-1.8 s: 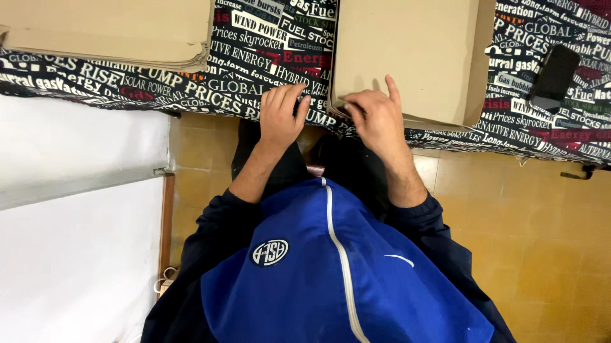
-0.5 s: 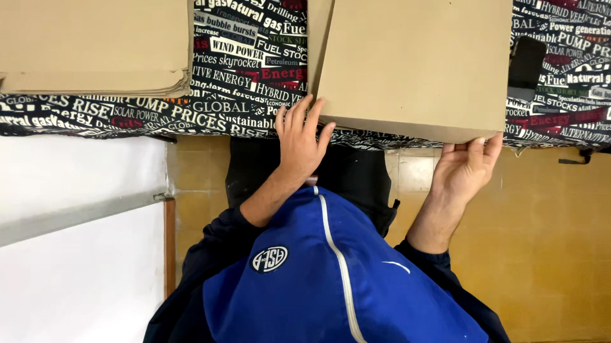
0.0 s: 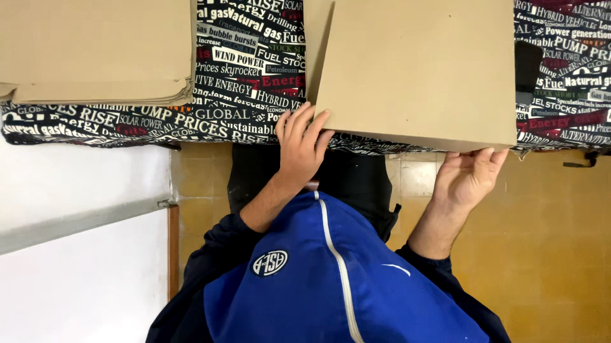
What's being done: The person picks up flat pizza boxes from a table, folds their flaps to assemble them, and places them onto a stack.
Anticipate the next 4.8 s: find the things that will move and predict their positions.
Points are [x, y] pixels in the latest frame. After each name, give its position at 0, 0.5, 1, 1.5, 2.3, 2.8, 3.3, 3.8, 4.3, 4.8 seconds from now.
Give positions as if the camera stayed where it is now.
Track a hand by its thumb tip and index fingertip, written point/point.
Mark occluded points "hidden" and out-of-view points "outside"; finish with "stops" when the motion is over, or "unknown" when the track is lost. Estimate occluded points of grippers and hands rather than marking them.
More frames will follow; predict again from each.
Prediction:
brown cardboard pizza box: [416, 57] [388, 52] [402, 47] [386, 51] [376, 50] outside outside outside outside outside
left hand: [332, 128]/[327, 114] [329, 135]/[325, 116] [333, 114]/[326, 91] [323, 112]/[326, 97] [333, 133]/[319, 109] [287, 93]/[283, 71] [287, 93]/[286, 82] stops
right hand: [489, 148]/[506, 132] [455, 145]/[465, 132] [453, 116]/[459, 106] [426, 123]/[445, 103] [420, 113]/[444, 106] [506, 16]/[502, 10] outside outside outside outside

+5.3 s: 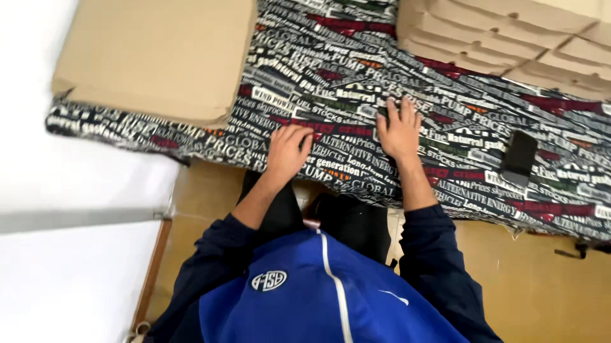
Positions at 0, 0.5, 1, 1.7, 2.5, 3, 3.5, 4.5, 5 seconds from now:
brown cardboard pizza box: [155, 46] [178, 67] [175, 58] [178, 59] [183, 59] [223, 72] [296, 94] [364, 116] [378, 115]
left hand: [311, 137]/[312, 132] [219, 122]/[203, 102] [213, 114]/[209, 110] [221, 118]/[212, 106] [199, 108]/[200, 99] [277, 123]/[271, 121] [349, 160]/[352, 157] [314, 166]/[313, 159] [306, 185]/[297, 162]
right hand: [378, 116]/[389, 100] [374, 161]/[387, 140] [375, 162]/[388, 142] [375, 162]/[389, 143] [376, 162]/[390, 143] [374, 162]/[389, 144] [400, 164]/[410, 152] [398, 199]/[393, 189] [426, 188]/[423, 178]

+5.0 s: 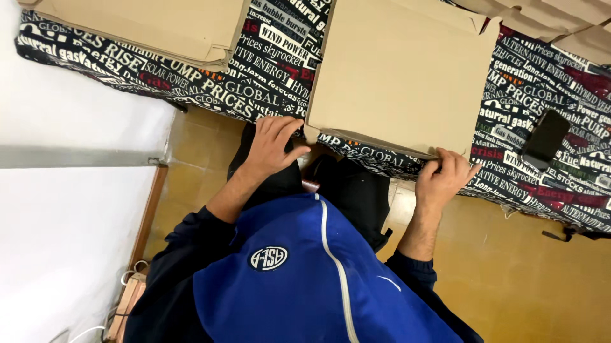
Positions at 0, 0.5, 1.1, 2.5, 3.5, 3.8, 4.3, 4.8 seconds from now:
brown cardboard pizza box: [401, 74] [406, 78] [405, 81] [360, 78] [419, 80] [421, 81] [426, 85] [427, 86]
left hand: [311, 147]/[303, 120] [316, 130]/[315, 126] [314, 129]/[313, 126] [289, 118]/[294, 101] [334, 141]/[329, 113] [344, 139]/[333, 106] [358, 142]/[362, 117] [325, 135]/[329, 117]
right hand: [439, 161]/[437, 151] [379, 152]/[393, 133] [376, 149]/[392, 129] [391, 153]/[399, 145] [375, 157]/[389, 141] [373, 159]/[387, 145] [375, 157]/[391, 141] [374, 156]/[391, 139]

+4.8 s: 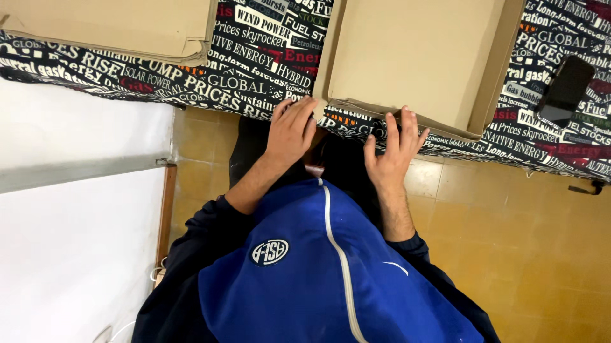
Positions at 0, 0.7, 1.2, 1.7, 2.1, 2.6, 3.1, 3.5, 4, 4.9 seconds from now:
brown cardboard pizza box: [420, 50] [427, 51] [428, 51] [422, 51] [344, 52] [413, 46] [416, 47] [422, 48] [423, 48] [427, 51]
left hand: [316, 118]/[318, 99] [338, 107]/[338, 100] [336, 109]/[340, 97] [297, 97]/[297, 83] [287, 101]/[288, 88] [372, 164]/[381, 156] [328, 127]/[320, 101] [342, 124]/[342, 96] [328, 122]/[327, 99] [341, 108]/[338, 100]
right hand: [371, 134]/[387, 114] [372, 134]/[387, 115] [375, 134]/[387, 120] [362, 120]/[365, 111] [355, 149]/[358, 142] [394, 143]/[402, 129] [387, 136]/[396, 126] [387, 135]/[398, 125] [387, 133]/[400, 120] [387, 131]/[400, 119]

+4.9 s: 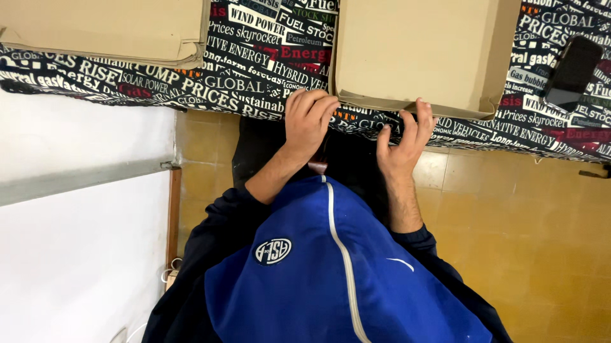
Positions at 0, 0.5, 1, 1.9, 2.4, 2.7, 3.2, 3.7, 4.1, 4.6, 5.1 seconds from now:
brown cardboard pizza box: [425, 40] [429, 41] [429, 44] [364, 35] [394, 41] [397, 40] [391, 37] [389, 32] [393, 30] [396, 24] [393, 24]
left hand: [339, 103]/[336, 95] [344, 105]/[351, 97] [348, 102]/[343, 91] [321, 109]/[323, 94] [340, 132]/[348, 117] [314, 113]/[315, 92] [302, 114]/[294, 90] [308, 119]/[295, 92] [326, 122]/[316, 92] [327, 121]/[318, 90] [301, 105]/[302, 88]
right hand: [388, 124]/[400, 111] [389, 124]/[402, 109] [389, 123]/[402, 109] [352, 135]/[367, 135] [378, 133]/[384, 115] [352, 128]/[361, 108] [347, 122]/[357, 97] [342, 123]/[349, 106] [343, 125]/[349, 107] [341, 126]/[348, 107] [344, 120]/[351, 102]

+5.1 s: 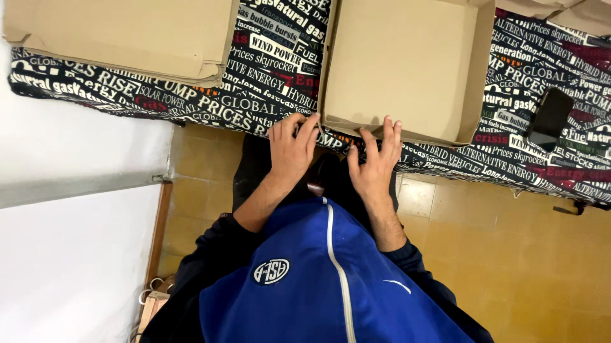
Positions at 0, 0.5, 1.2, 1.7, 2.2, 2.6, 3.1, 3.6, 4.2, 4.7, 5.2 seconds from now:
brown cardboard pizza box: [406, 65] [404, 67] [409, 73] [406, 76] [409, 76] [409, 73] [410, 61] [415, 51] [444, 72] [430, 72] [429, 60]
left hand: [317, 129]/[319, 114] [319, 126]/[310, 123] [333, 129]/[332, 125] [343, 132]/[325, 123] [342, 129]/[329, 123] [339, 127]/[330, 120] [338, 129]/[328, 116] [341, 129]/[336, 116] [358, 153]/[342, 125] [351, 130]/[338, 100] [354, 118]/[349, 103]
right hand: [354, 146]/[362, 130] [354, 146]/[362, 129] [354, 147]/[362, 129] [368, 141]/[366, 134] [355, 126]/[352, 115] [341, 124]/[341, 121] [359, 113]/[362, 110] [402, 95]/[403, 89] [537, 144]/[568, 140] [491, 152]/[503, 142] [503, 151]/[505, 142]

